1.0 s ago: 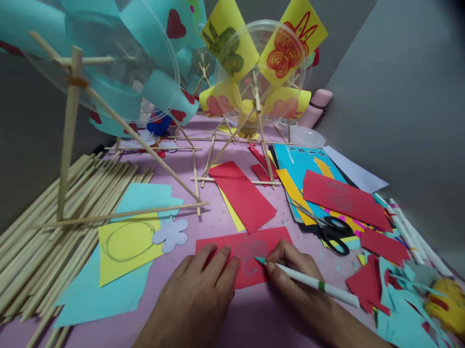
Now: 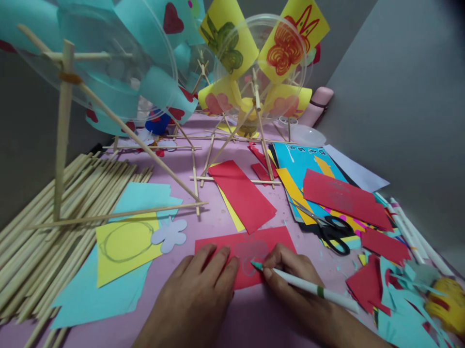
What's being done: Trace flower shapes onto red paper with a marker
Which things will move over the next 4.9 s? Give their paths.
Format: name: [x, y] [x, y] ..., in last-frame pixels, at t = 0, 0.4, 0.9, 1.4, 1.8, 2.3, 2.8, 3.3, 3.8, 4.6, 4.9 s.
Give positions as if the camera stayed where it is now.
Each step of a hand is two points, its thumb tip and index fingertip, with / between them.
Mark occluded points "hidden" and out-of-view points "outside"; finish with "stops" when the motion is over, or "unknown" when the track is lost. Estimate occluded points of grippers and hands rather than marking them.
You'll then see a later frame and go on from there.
white marker with green tip: [306, 285] [305, 286] [309, 282] [315, 269] [321, 291] [312, 294] [309, 293] [316, 289] [319, 288] [326, 292] [325, 292]
left hand: [223, 283]/[237, 263] [221, 285]/[238, 263] [221, 284]/[237, 262] [223, 283]/[237, 264] [217, 285]/[236, 265] [217, 285]/[237, 266] [212, 286]/[238, 265] [221, 283]/[239, 264] stops
right hand: [266, 270]/[273, 282] [266, 273]/[272, 284] [270, 273]/[276, 284] [273, 253]/[277, 254] [277, 266]/[281, 272] [271, 266]/[271, 278] [271, 265]/[271, 277] [275, 268]/[277, 275] [279, 272]/[283, 279] [282, 279]/[285, 286] [281, 279]/[286, 287]

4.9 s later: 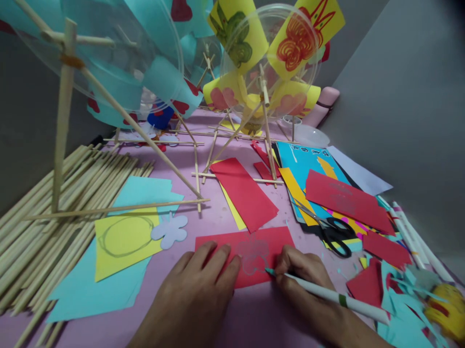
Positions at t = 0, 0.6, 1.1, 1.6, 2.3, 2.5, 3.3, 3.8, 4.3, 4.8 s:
white marker with green tip: [327, 294] [322, 297] [321, 295] [314, 294] [318, 292] [320, 293] [326, 298] [323, 298] [326, 296] [317, 296]
right hand: [282, 279]/[287, 288] [277, 281]/[282, 288] [277, 274]/[280, 282] [272, 271]/[274, 279] [276, 271]/[279, 278] [277, 271]/[280, 278] [279, 279]/[287, 288] [277, 279]/[283, 287] [278, 275]/[282, 283] [274, 273]/[276, 281]

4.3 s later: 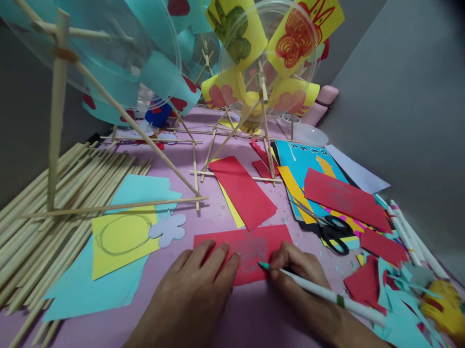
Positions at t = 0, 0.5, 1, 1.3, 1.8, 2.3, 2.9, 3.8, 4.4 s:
white marker with green tip: [323, 293] [315, 293] [309, 293] [311, 294] [319, 290] [314, 292] [318, 293] [319, 295] [315, 296]
right hand: [276, 272]/[280, 281] [272, 271]/[274, 279] [267, 270]/[271, 280] [269, 273]/[273, 283] [273, 270]/[278, 279] [272, 270]/[274, 278] [275, 273]/[281, 281] [272, 273]/[277, 283] [272, 270]/[275, 280]

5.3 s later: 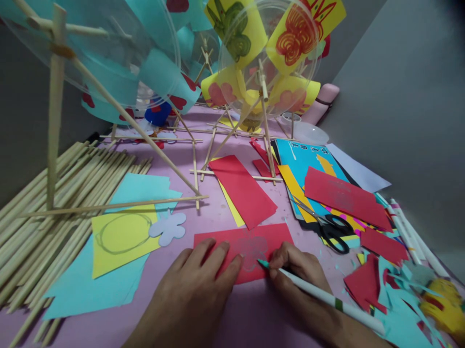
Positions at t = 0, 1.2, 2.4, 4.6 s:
white marker with green tip: [322, 295] [329, 288] [333, 277] [263, 279]
left hand: [219, 281]/[240, 263] [214, 282]/[239, 265] [216, 275]/[225, 238] unknown
right hand: [275, 271]/[280, 281] [279, 268]/[283, 278] [290, 240]/[294, 245] [275, 294]/[282, 268]

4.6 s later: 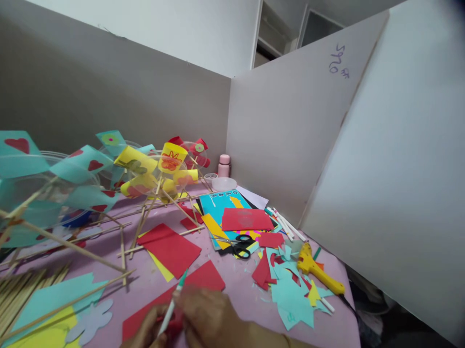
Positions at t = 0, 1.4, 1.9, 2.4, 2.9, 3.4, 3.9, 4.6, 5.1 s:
white marker with green tip: [171, 307] hidden [139, 317] outside outside outside outside outside outside
white marker with pink tip: [286, 227] [285, 216] [281, 226] [195, 256] [198, 263] [199, 268] stops
right hand: [190, 319]/[176, 289] [280, 219]/[281, 215] [274, 218]/[276, 222] [204, 247]/[206, 253] [185, 277]/[192, 280] [188, 285]/[192, 290] [188, 285]/[193, 289] [187, 283]/[191, 289] [188, 288]/[192, 293]

